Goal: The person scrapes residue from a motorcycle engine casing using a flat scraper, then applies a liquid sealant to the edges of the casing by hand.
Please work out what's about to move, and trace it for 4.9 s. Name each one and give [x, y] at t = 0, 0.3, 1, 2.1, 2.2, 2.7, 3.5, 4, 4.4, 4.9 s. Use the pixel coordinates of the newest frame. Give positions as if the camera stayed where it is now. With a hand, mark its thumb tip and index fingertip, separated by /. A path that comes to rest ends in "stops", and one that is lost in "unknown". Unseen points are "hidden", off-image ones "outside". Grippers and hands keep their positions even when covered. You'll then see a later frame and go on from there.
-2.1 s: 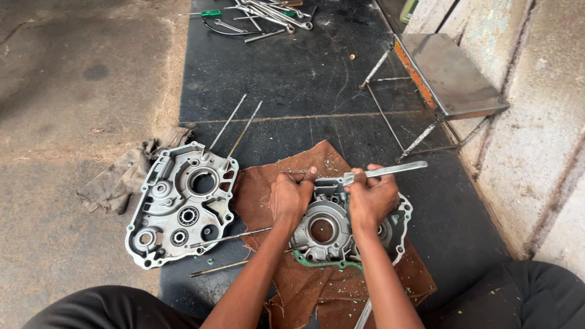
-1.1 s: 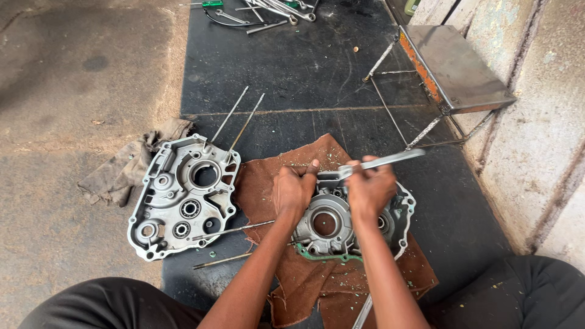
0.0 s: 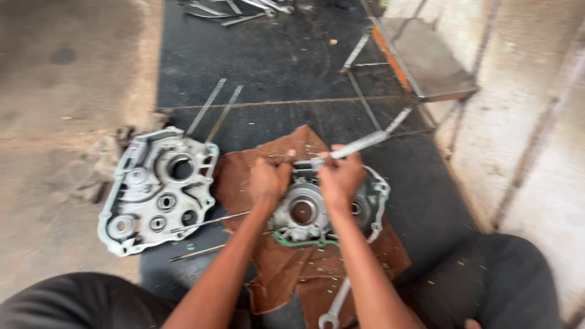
flat metal scraper: [350, 149] [391, 151] [403, 181] [394, 189] [396, 190] [394, 190] [393, 202] [400, 230] [400, 236] [421, 232]
engine casing half with green gasket: [327, 207] [321, 206] [313, 205] [314, 202] [315, 204] [314, 203] [315, 203] [316, 204] [317, 196] [314, 193]
left hand: [294, 151]/[275, 165] [292, 152]/[276, 166] [285, 156]/[279, 175] [289, 157]/[283, 174] [289, 158]/[283, 173] [288, 158]/[281, 170] [289, 158]/[284, 172] [288, 159]/[283, 172] [284, 153]/[277, 171] [258, 190]/[237, 201]
right hand: [323, 157]/[335, 150] [367, 155]/[377, 151] [382, 192]/[388, 183] [376, 208]/[377, 197] [376, 208]/[378, 198] [376, 208]/[377, 201] [371, 215]/[375, 207] [371, 230]/[377, 229] [368, 234]/[374, 231] [404, 232]/[400, 224]

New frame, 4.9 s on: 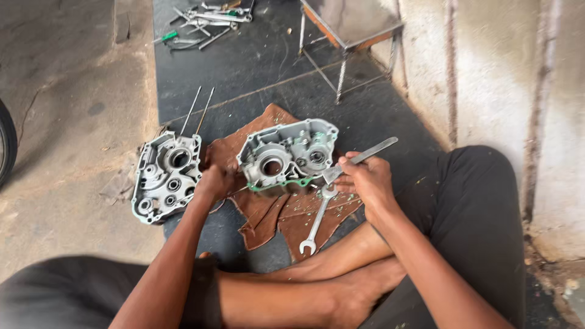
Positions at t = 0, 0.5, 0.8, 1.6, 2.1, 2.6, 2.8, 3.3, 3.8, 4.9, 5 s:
flat metal scraper: [360, 158] [353, 160] [358, 153] [353, 155] [342, 165] [312, 150] [320, 149] [311, 118] [304, 118] [314, 125] [313, 125]
engine casing half with green gasket: [288, 157] [294, 165] [301, 161] [290, 174] [296, 182] [268, 175] [268, 175] [268, 178] [270, 184] stops
left hand: [237, 165]/[227, 178] [249, 183]/[247, 203] [257, 198]/[244, 224] [270, 164]/[253, 179] [276, 148]/[270, 156] [245, 143]/[236, 149] [243, 143]/[234, 149] [294, 129]/[292, 138] [296, 132]/[290, 147] stops
right hand: [342, 161]/[345, 157] [352, 149]/[341, 158] [360, 141]/[350, 143] [351, 137]/[346, 140] [335, 149]/[336, 165] [304, 134]/[306, 149] [311, 135]/[309, 142] [309, 99]/[304, 99] [302, 101]/[296, 105] [314, 108]/[308, 112] [313, 107]/[307, 111]

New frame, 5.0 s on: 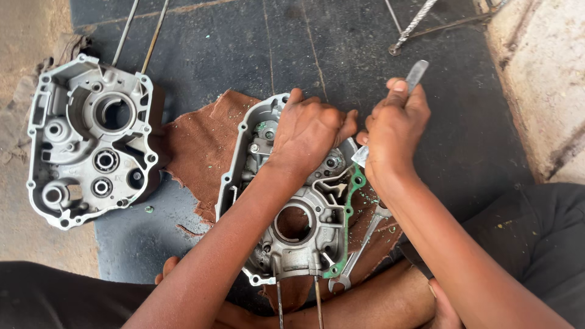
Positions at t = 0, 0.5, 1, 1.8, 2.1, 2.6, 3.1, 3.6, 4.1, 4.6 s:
flat metal scraper: [390, 113] [373, 110] [378, 106] [377, 105] [373, 103] [378, 105] [366, 102] [366, 101] [361, 111] [359, 104]
left hand: [353, 120]/[329, 136] [350, 118]/[325, 136] [327, 120]/[339, 107] [343, 150]/[322, 124] [342, 150]/[319, 129] [345, 146]/[328, 124] [339, 152]/[321, 130] [341, 148]/[323, 131] [339, 145]/[326, 125] [338, 149]/[324, 129]
right hand: [401, 81]/[384, 83] [378, 80]/[361, 82] [380, 79]/[361, 86] [377, 81]/[359, 88] [372, 82]/[356, 92] [378, 85]/[364, 93] [364, 81]/[348, 92] [363, 87]/[348, 98] [363, 88]/[346, 100] [360, 85]/[342, 100]

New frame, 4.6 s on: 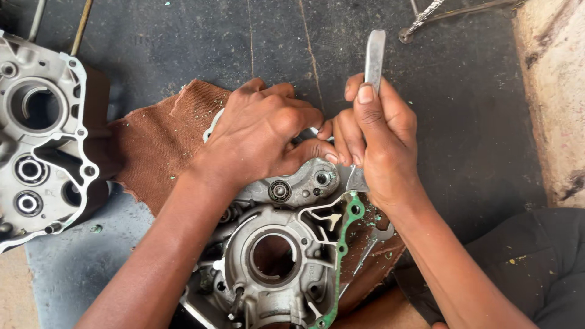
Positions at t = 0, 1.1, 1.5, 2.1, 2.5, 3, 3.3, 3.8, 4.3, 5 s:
flat metal scraper: [367, 111] [369, 102] [372, 101] [365, 108] [365, 108] [365, 101] [379, 98] [358, 99] [353, 110] [371, 113]
left hand: [334, 163]/[314, 133] [327, 161]/[310, 130] [335, 151]/[309, 132] [332, 151]/[312, 132] [329, 156]/[317, 128] [326, 158]/[306, 130] [330, 162]/[307, 132] [333, 159]/[304, 135] [325, 158]/[298, 144] [322, 151]/[310, 128]
right hand: [371, 86]/[343, 102] [372, 74]/[346, 86] [377, 75]/[350, 87] [368, 89]/[342, 105] [372, 78]/[346, 89] [372, 79]/[344, 102] [389, 64]/[360, 97] [360, 68]/[335, 98] [354, 82]/[336, 115] [385, 80]/[356, 108]

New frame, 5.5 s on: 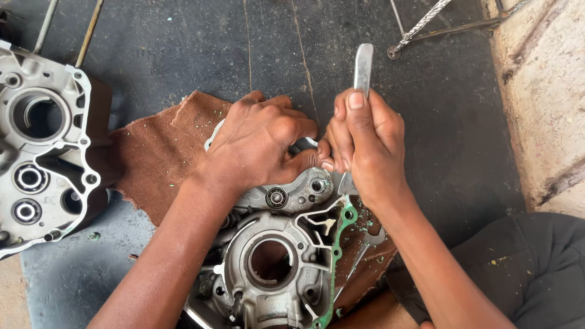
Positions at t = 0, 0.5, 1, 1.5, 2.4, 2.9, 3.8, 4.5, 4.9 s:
flat metal scraper: [356, 119] [361, 122] [359, 117] [355, 127] [354, 129] [357, 127] [360, 133] [367, 132] [367, 133]
left hand: [319, 162]/[306, 145] [322, 154]/[306, 137] [315, 160]/[308, 139] [312, 153]/[313, 130] [316, 163]/[301, 139] [323, 160]/[308, 134] [325, 170]/[302, 139] [330, 171]/[306, 137] [332, 171]/[308, 135]
right hand: [357, 92]/[338, 120] [370, 101]/[345, 128] [364, 91]/[341, 119] [361, 107]/[339, 136] [352, 99]/[317, 86] [366, 95]/[341, 126] [370, 89]/[347, 113] [380, 103]/[354, 129] [380, 104]/[353, 131]

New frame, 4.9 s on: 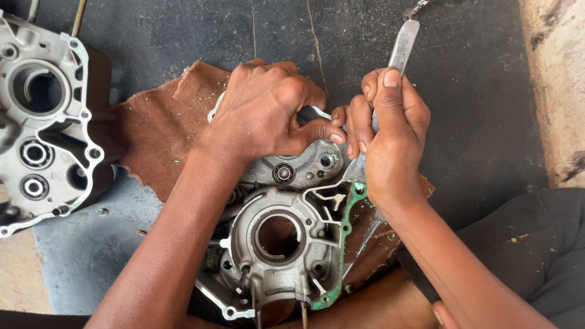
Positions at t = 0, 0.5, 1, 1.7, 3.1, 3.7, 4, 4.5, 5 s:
flat metal scraper: [382, 102] [370, 93] [373, 96] [404, 116] [399, 108] [399, 117] [389, 110] [380, 97] [386, 96]
left hand: [342, 146]/[317, 108] [330, 142]/[313, 110] [328, 137]/[316, 109] [341, 145]/[314, 109] [339, 141]/[312, 106] [340, 140]/[311, 106] [335, 142]/[309, 110] stops
right hand: [398, 68]/[366, 101] [381, 56]/[352, 90] [384, 69]/[356, 107] [429, 84]/[391, 113] [419, 82]/[383, 116] [418, 92]/[382, 118] [405, 73]/[377, 100] [390, 73]/[362, 108] [402, 65]/[371, 97]

